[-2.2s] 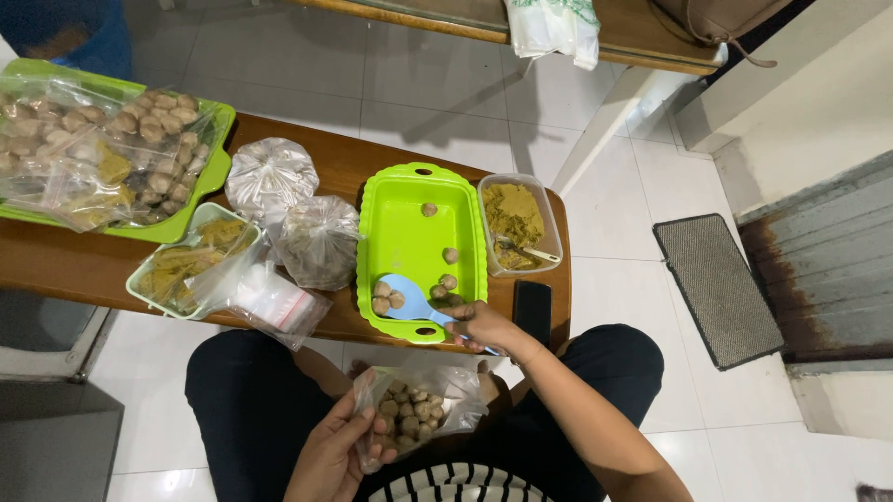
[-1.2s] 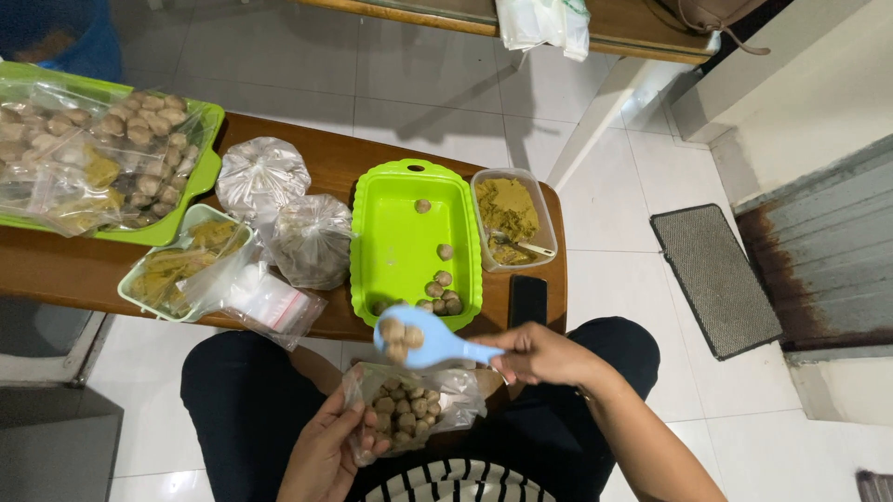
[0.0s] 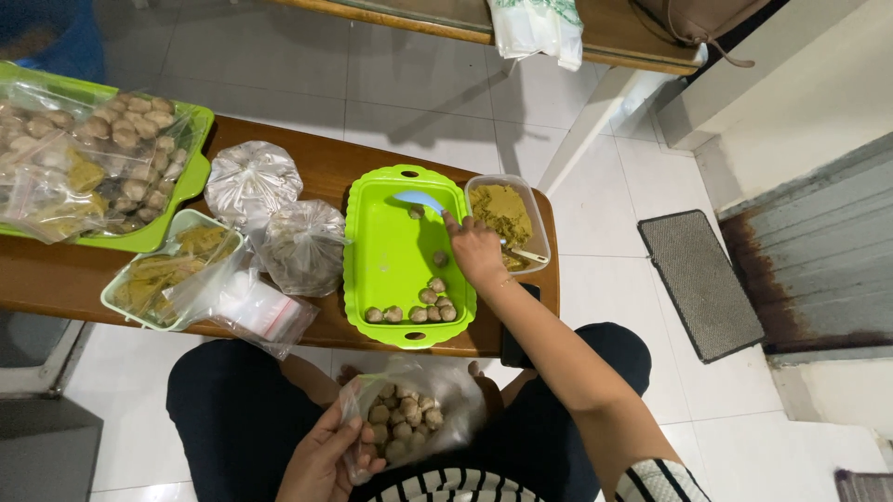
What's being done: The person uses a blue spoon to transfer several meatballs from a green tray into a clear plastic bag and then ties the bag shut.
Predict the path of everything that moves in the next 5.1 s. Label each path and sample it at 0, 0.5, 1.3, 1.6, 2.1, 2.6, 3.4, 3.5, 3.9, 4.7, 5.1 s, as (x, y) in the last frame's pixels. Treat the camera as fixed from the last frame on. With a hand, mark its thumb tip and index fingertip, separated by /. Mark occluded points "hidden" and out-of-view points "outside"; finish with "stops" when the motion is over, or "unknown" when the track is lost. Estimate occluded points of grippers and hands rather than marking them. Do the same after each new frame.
blue plastic spoon: (430, 204) (448, 244) (431, 294) (428, 295) (441, 320) (435, 366) (404, 293) (404, 293) (405, 295) (408, 302) (417, 302)
scoop of three meatballs: hidden hidden (405, 296) (397, 290) (405, 317) hidden hidden hidden hidden hidden hidden
single meatball: (416, 211) (426, 252) hidden hidden hidden hidden hidden hidden hidden hidden hidden
right hand: (467, 243)/(446, 210) (498, 259)/(470, 241) (462, 310)/(456, 316) (456, 311)/(445, 299) (494, 343)/(468, 324) (505, 391)/(499, 402) (441, 309)/(425, 296) (440, 310)/(426, 296) (445, 303)/(430, 293) (452, 311)/(429, 300) (451, 311)/(438, 301)

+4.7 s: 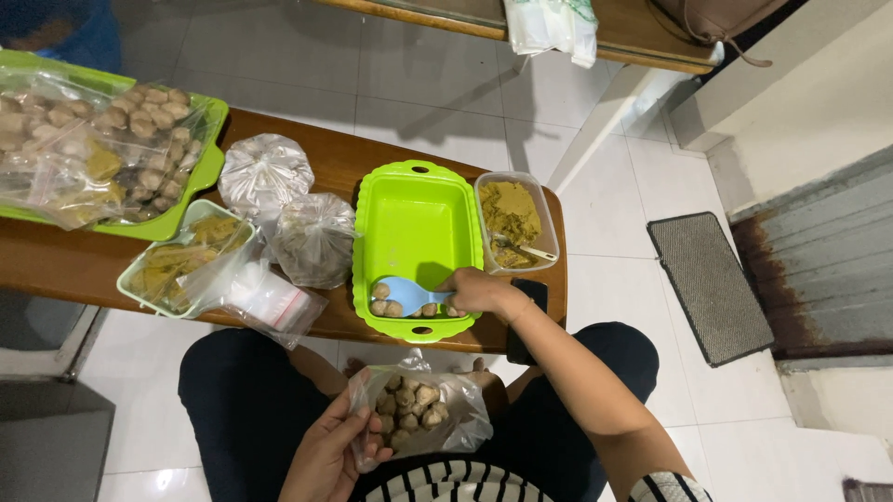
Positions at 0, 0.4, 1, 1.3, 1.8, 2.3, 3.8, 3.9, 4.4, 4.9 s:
blue plastic spoon: (416, 296) (425, 295) (431, 298) (450, 311) (452, 376) (443, 294) (443, 342) (454, 310) (416, 263) (416, 263)
clear plastic bag of meatballs: (414, 410) (416, 410) (414, 412) (414, 412) (417, 413) (415, 406) (412, 411) (412, 413) (407, 414) (446, 419)
scoop of two meatballs: (386, 300) (390, 295) (395, 297) (413, 310) (412, 394) hidden hidden hidden hidden hidden
left hand: (366, 408)/(366, 374) (367, 408)/(367, 374) (367, 409)/(366, 376) (367, 406)/(366, 373) (367, 408)/(366, 373) (366, 409)/(364, 375) (364, 407)/(360, 372) (366, 408)/(362, 375) (367, 406)/(372, 375) (398, 421)/(404, 369)
right hand: (459, 305)/(436, 294) (458, 305)/(445, 295) (468, 313)/(451, 301) (499, 330)/(475, 314) (512, 394)/(477, 372) (489, 320)/(470, 298) (512, 376)/(485, 361) (506, 349)/(489, 320) (441, 410)/(453, 370) (523, 415)/(513, 405)

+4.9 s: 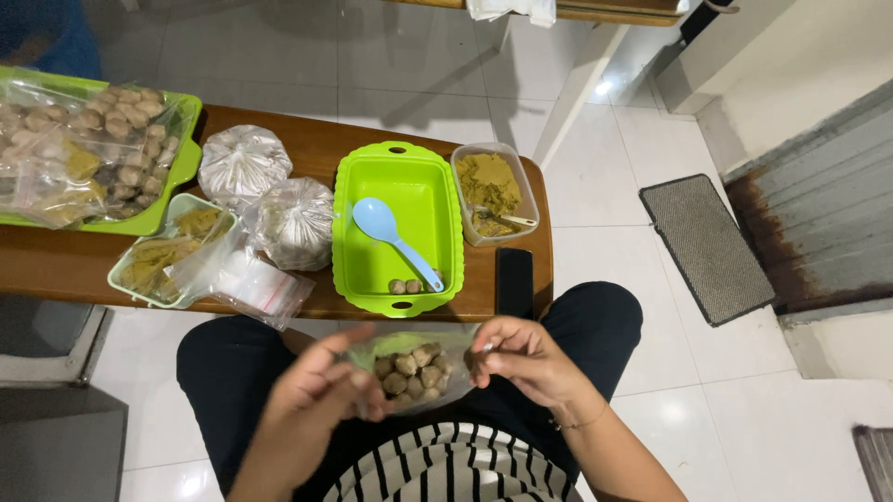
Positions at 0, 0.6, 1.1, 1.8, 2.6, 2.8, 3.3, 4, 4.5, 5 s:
clear plastic bag of meatballs: (412, 371) (397, 384) (381, 375) (383, 366) (427, 381) (429, 380) (406, 381) (416, 380) (425, 380) (426, 378)
small packet of yellow paste: hidden (147, 283) (147, 277) (122, 228) (420, 373) (409, 381) (408, 380) hidden hidden hidden
left hand: (365, 375)/(371, 330) (293, 348)/(290, 329) (156, 305)/(142, 304) (90, 230)/(95, 227) (410, 366)/(416, 374) (406, 364)/(429, 340) (335, 410)/(329, 425) (357, 433)/(346, 431) (390, 405)/(382, 410) (405, 394)/(409, 379)
right hand: (484, 361)/(475, 353) (460, 410)/(443, 391) (452, 404)/(430, 385) (453, 395)/(437, 379) (478, 393)/(467, 383) (475, 396)/(467, 387) (465, 406)/(457, 379) (484, 382)/(485, 389) (474, 404)/(476, 400) (465, 372)/(458, 370)

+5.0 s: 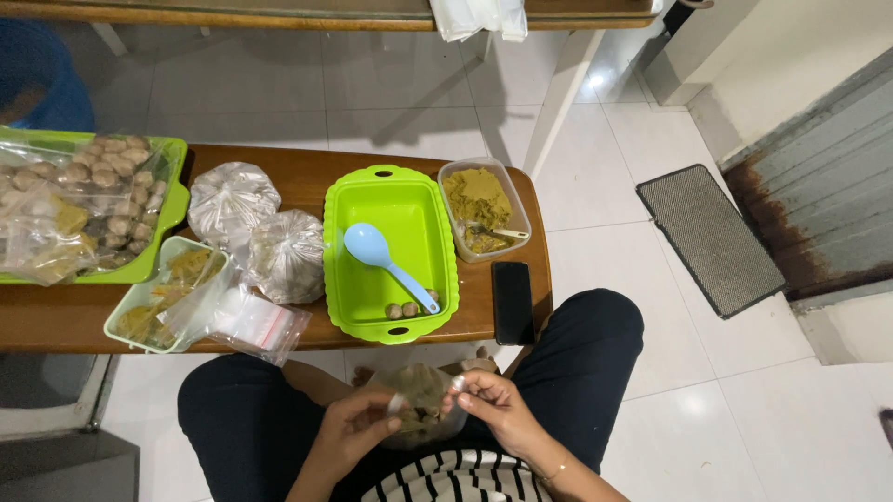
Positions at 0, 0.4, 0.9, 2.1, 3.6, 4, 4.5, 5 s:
left hand: (400, 422)/(404, 406) (422, 394)/(422, 378) (431, 398)/(427, 398) (427, 395)/(419, 403) (410, 411)/(425, 395) (408, 435)/(404, 384) (365, 421)/(366, 426) (426, 415)/(427, 404)
right hand: (458, 396)/(451, 395) (437, 396)/(434, 359) (439, 388)/(421, 385) (422, 418)/(450, 412) (444, 409)/(420, 392) (437, 419)/(437, 390) (462, 407)/(454, 409) (438, 391)/(435, 400)

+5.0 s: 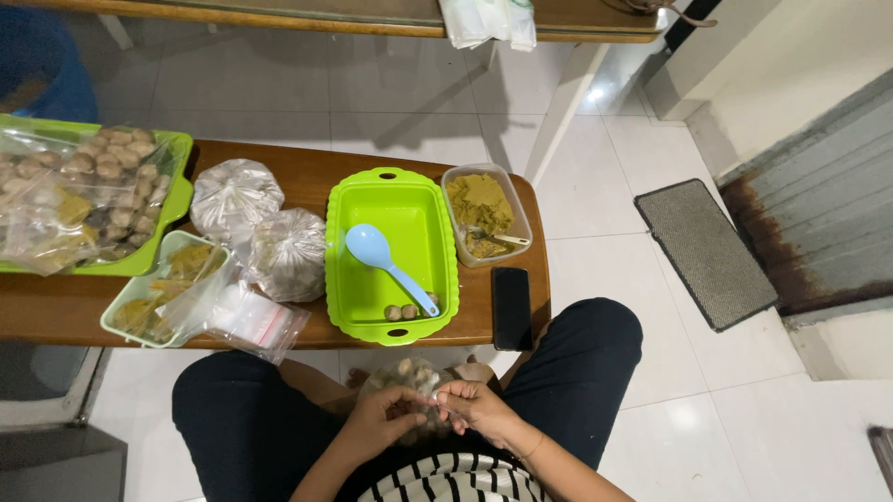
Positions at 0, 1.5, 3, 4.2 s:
left hand: (424, 417)/(426, 406) (422, 403)/(414, 403) (420, 406)/(410, 408) (415, 439)/(405, 378)
right hand: (437, 394)/(433, 403) (422, 413)/(421, 396) (422, 418)/(418, 400) (465, 398)/(454, 368)

